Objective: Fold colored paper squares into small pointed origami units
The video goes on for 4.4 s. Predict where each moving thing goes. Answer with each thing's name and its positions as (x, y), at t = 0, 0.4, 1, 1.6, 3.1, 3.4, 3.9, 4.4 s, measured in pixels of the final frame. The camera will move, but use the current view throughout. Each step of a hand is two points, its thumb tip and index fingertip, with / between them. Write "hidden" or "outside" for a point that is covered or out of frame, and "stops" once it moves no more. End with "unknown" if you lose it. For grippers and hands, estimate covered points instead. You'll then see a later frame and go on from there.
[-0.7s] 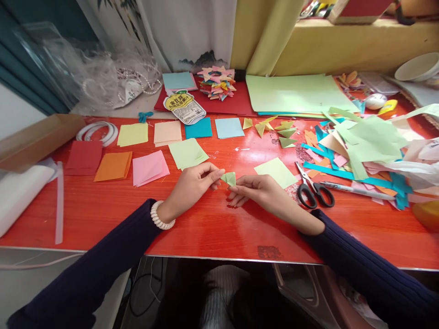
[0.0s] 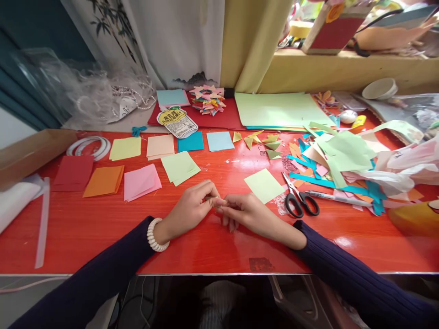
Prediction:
small folded green paper unit: (213, 200) (209, 205) (222, 204) (214, 191) (247, 147) (258, 151) stops
light green paper square: (264, 186) (264, 186) (264, 186) (264, 186) (258, 193) (242, 210) (228, 208) (229, 182)
left hand: (225, 197)/(216, 205) (224, 198)/(214, 209) (224, 205)/(225, 200) (227, 194)/(214, 200) (253, 148)/(249, 146) (267, 149)/(264, 143) (245, 165)/(246, 162) (218, 173)/(219, 167)
right hand: (219, 209)/(224, 218) (221, 210)/(233, 217) (226, 207)/(228, 220) (221, 202)/(221, 208) (243, 235)/(230, 195) (239, 234)/(220, 207) (230, 216)/(228, 194) (232, 180)/(231, 165)

